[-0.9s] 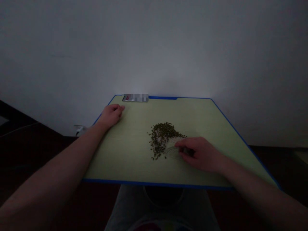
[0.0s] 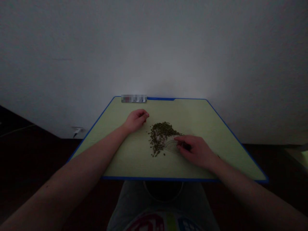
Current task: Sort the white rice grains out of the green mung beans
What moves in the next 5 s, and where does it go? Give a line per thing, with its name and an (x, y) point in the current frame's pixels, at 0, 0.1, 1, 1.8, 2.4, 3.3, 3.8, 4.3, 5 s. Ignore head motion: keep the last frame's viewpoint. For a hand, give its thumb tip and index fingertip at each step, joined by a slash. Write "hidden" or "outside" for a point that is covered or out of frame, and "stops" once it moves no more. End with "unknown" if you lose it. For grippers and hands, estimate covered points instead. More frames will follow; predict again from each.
clear plastic protractor: (172, 144) (172, 143) (173, 147) (173, 145) (172, 147) (169, 165) (171, 171) (188, 152) (171, 149)
left hand: (148, 115)/(147, 118) (148, 115)/(147, 118) (149, 114)/(149, 114) (148, 107)/(145, 105) (142, 108)/(140, 108) (142, 120)/(137, 124) stops
right hand: (179, 146)/(172, 140) (179, 146)/(172, 139) (181, 148)/(172, 141) (180, 148)/(172, 141) (180, 148)/(172, 142) (177, 163)/(167, 159) (180, 170)/(171, 164) (196, 151)/(189, 147) (179, 150)/(174, 145)

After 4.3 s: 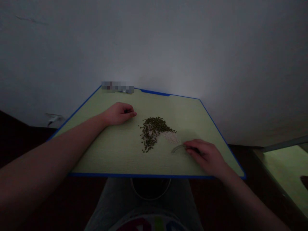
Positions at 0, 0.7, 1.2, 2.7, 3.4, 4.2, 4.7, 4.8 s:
clear plastic protractor: (180, 150) (164, 146) (158, 147) (155, 148) (152, 143) (140, 157) (149, 164) (151, 165)
right hand: (189, 149)/(183, 145) (173, 147)/(168, 142) (166, 147)/(159, 142) (163, 147)/(156, 142) (161, 143)/(154, 139) (148, 150)/(138, 150) (159, 158)/(147, 157) (161, 159)/(151, 157)

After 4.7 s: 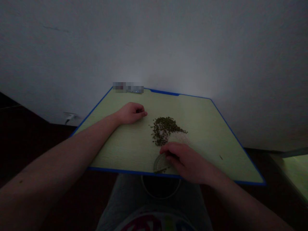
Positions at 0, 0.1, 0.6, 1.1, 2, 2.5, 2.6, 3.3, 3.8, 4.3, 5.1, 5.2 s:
clear plastic protractor: (162, 163) (163, 164) (171, 167) (158, 162) (149, 153) (170, 157) (174, 156) (181, 157) (181, 156) (178, 155) (183, 147) (183, 148)
right hand: (171, 157)/(159, 156) (173, 159)/(163, 156) (181, 165)/(173, 159) (167, 159)/(158, 153) (150, 168)/(144, 158) (179, 172)/(167, 163) (182, 171)/(171, 163) (193, 170)/(181, 165) (193, 169)/(181, 164) (189, 168)/(179, 163) (193, 160)/(183, 155) (193, 158)/(183, 153)

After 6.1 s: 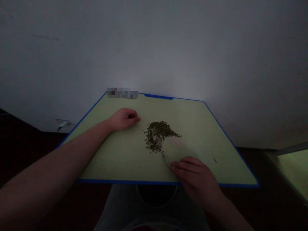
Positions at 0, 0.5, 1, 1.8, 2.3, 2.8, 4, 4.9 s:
clear plastic protractor: (169, 161) (170, 159) (168, 158) (169, 158) (167, 160) (170, 156) (168, 161) (167, 155)
right hand: (180, 174)/(170, 170) (181, 170)/(170, 167) (179, 170)/(167, 166) (179, 169)/(168, 165) (176, 171)/(165, 167) (178, 166)/(170, 162) (178, 172)/(168, 169) (175, 166)/(165, 161)

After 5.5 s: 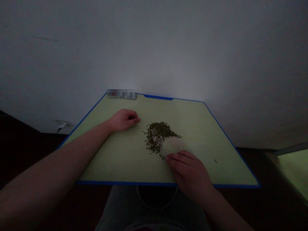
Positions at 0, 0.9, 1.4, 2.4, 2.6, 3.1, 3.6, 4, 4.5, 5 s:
clear plastic protractor: (166, 153) (169, 149) (171, 155) (167, 151) (167, 151) (166, 155) (167, 150) (169, 156) (167, 154) (166, 160)
right hand: (174, 165)/(164, 160) (176, 158)/(168, 155) (180, 165)/(171, 161) (175, 160)/(166, 157) (175, 160)/(166, 157) (174, 165)/(164, 161) (175, 160)/(165, 156) (178, 166)/(168, 163) (175, 165)/(164, 161) (176, 171)/(165, 166)

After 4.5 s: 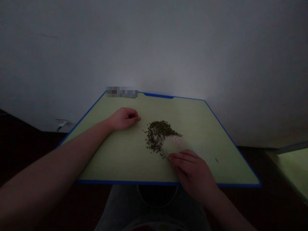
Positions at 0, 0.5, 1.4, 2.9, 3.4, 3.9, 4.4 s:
clear plastic protractor: (167, 153) (167, 159) (167, 153) (167, 153) (166, 156) (169, 155) (167, 160)
right hand: (176, 164)/(164, 160) (177, 170)/(166, 165) (176, 164)/(166, 159) (178, 164)/(167, 160) (180, 165)/(169, 163) (182, 162)/(172, 161) (181, 166)/(171, 166)

